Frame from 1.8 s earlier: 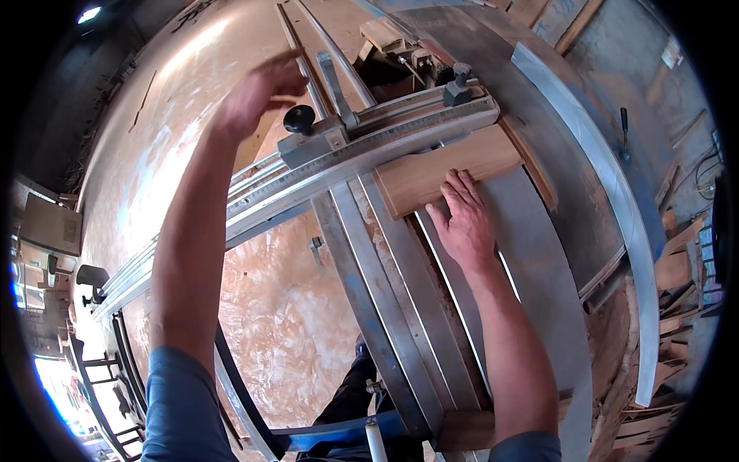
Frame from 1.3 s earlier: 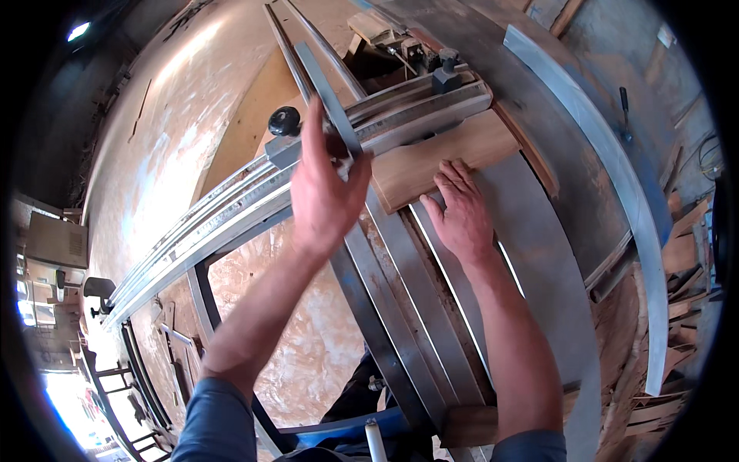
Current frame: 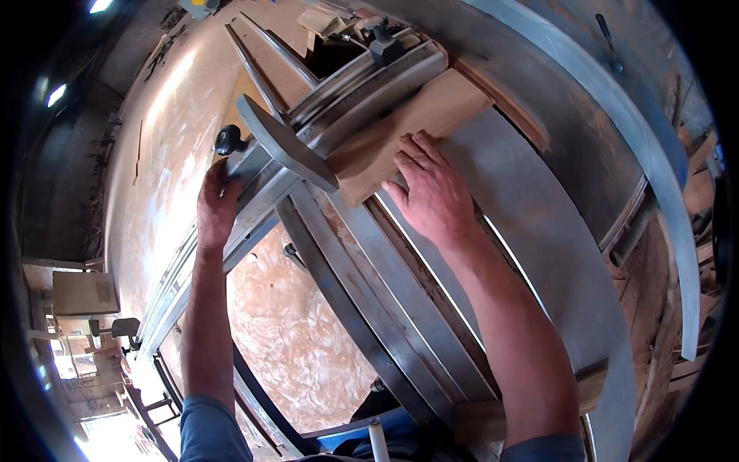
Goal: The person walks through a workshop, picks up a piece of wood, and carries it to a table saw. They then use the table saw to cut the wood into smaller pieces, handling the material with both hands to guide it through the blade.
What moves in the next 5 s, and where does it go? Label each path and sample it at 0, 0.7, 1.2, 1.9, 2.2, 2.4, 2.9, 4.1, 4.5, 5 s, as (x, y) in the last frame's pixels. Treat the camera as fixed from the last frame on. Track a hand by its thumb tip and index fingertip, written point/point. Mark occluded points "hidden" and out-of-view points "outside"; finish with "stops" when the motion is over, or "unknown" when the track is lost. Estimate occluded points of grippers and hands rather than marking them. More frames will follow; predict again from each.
saw's sliding table with crosscut fence: (416, 271) (416, 271) (416, 271) (416, 271) (416, 271) (416, 271) (416, 271) (462, 342) (474, 304) (477, 332)
left hand: (236, 180)/(227, 160) (243, 129)/(240, 121) (240, 126)/(234, 125) (245, 118)/(250, 117) (247, 116)/(248, 117) (247, 122)/(250, 121) (266, 231)/(247, 207) (370, 433)/(356, 412) (371, 435)/(357, 413) (405, 375)/(394, 346)

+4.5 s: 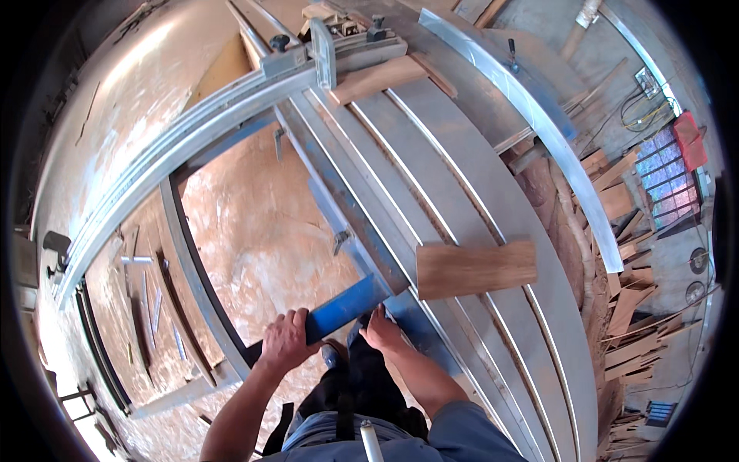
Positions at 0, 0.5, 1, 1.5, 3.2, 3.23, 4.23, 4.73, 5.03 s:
saw's sliding table with crosscut fence: (410, 179) (419, 161) (420, 149) (416, 143) (405, 157) (405, 157) (398, 164) stops
left hand: (320, 345)/(304, 314) (370, 200)/(364, 168) (382, 89)/(376, 79) (378, 93)/(366, 82) stops
right hand: (361, 331)/(378, 308) (499, 321)/(497, 316) (507, 331)/(529, 316) (512, 314)/(535, 303) (504, 313)/(532, 299) (504, 313)/(532, 300) (497, 320)/(524, 308) (506, 309)/(529, 298) (502, 317)/(528, 307)

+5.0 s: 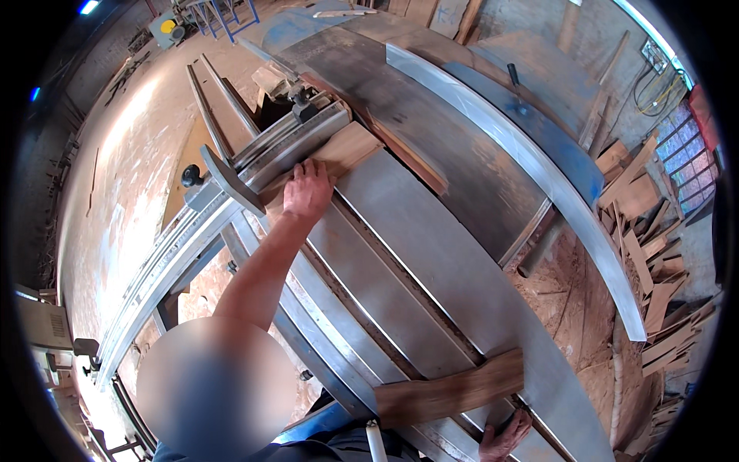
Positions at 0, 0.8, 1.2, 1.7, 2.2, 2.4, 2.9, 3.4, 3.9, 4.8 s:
light wooden board: (328, 163) (336, 174) (370, 199) (366, 193) (350, 196) (349, 198) (333, 181) (329, 174) (327, 180) (321, 175)
saw's sliding table with crosscut fence: (366, 277) (366, 281) (374, 290) (379, 297) (359, 286) stops
left hand: (332, 180)/(317, 165) (340, 193)/(322, 166) (367, 229)/(365, 174) (373, 198)/(360, 178) (347, 201)/(356, 203) (384, 217)/(373, 201) (349, 195)/(337, 170) (345, 188)/(335, 165) (253, 211)/(234, 208) (247, 195)/(244, 193)
right hand: (489, 422)/(522, 407) (502, 420)/(523, 410) (489, 430)/(521, 415) (496, 424)/(524, 412) (498, 422)/(525, 411) (497, 424)/(524, 410) (498, 423)/(524, 410) (496, 424)/(523, 408) (468, 349)/(483, 321) (309, 207)/(313, 184)

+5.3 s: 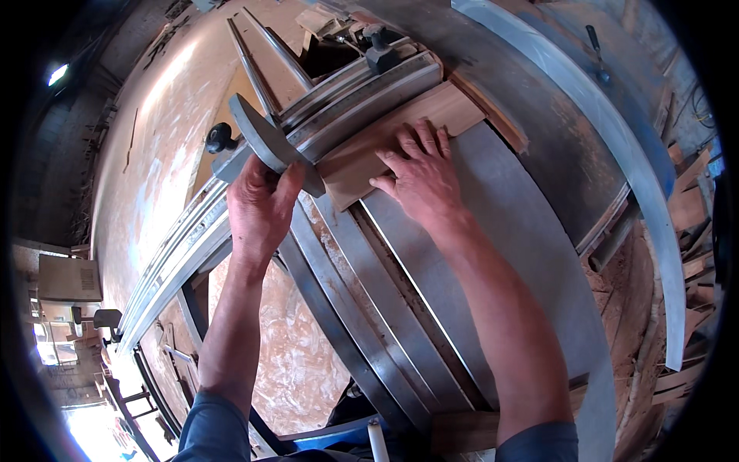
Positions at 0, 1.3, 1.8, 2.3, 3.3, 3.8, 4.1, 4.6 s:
left hand: (297, 168)/(292, 163) (216, 181)/(213, 182) (218, 179)/(213, 182) (218, 179)/(213, 180) (217, 178)/(211, 178) (217, 176)/(214, 179) stops

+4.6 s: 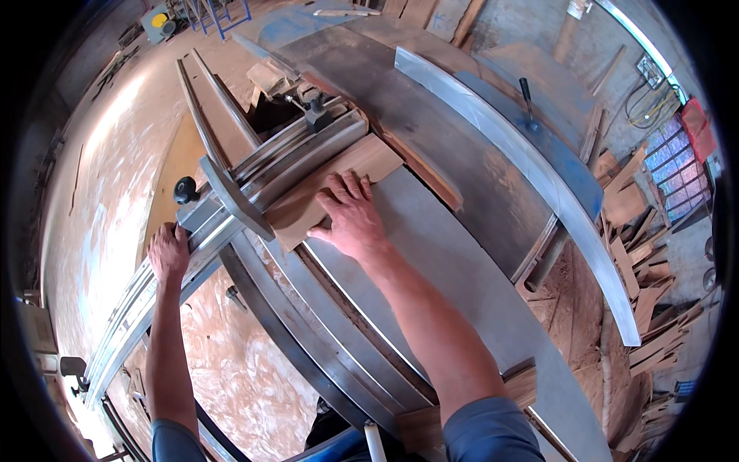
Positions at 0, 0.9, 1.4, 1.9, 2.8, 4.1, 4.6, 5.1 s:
light wooden board: (333, 188) (339, 193) (349, 193) (558, 417) (554, 442) stops
dark wooden board: (432, 425) (432, 425) (432, 425) (432, 425) (449, 392) (339, 193) stops
saw's sliding table with crosscut fence: (364, 304) (371, 307) (370, 309) (378, 329) stops
left hand: (179, 227)/(175, 229) (185, 221)/(179, 227) (186, 218)/(178, 224) (221, 282)/(202, 258) (403, 438)/(442, 428) (245, 219)/(242, 231) (247, 223)/(244, 232) (158, 213)/(164, 206)
right hand: (314, 232)/(323, 194) (354, 188)/(350, 192) (368, 190)/(364, 183) (567, 418)/(562, 414) (468, 409)/(455, 397) (352, 191)/(348, 200) (354, 189)/(348, 198) (347, 198)/(346, 221)

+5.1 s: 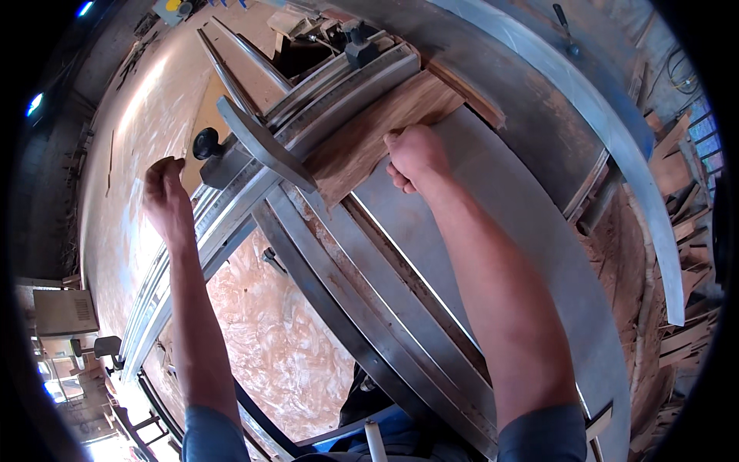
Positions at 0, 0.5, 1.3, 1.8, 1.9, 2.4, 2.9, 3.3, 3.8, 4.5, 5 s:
dark wooden board: (382, 134) (382, 136) (375, 136) (372, 136) (371, 135) (370, 130) (376, 132) (384, 132) (394, 125) (434, 181) (424, 178)
saw's sliding table with crosscut fence: (406, 275) (406, 273) (408, 269) (409, 267) (408, 267) (411, 261) (415, 263) (420, 267) (422, 267) (416, 270) (416, 270)
left hand: (180, 172)/(186, 164) (204, 190)/(204, 182) (203, 194)/(199, 177) (203, 191)/(200, 176) (202, 191)/(198, 176) (202, 190)/(197, 176) (205, 188)/(205, 182) (210, 178)/(212, 181) (213, 177)/(216, 179) (208, 179)/(203, 171) (302, 159)/(283, 160)
right hand: (391, 136)/(391, 162) (388, 148)/(388, 163) (378, 161)/(384, 155) (375, 160)/(380, 153) (375, 159)/(380, 152) (374, 155)/(380, 149) (380, 138)/(382, 152) (383, 134)/(392, 155) (385, 125)/(391, 142) (443, 173)/(438, 143) (432, 205)/(411, 171)

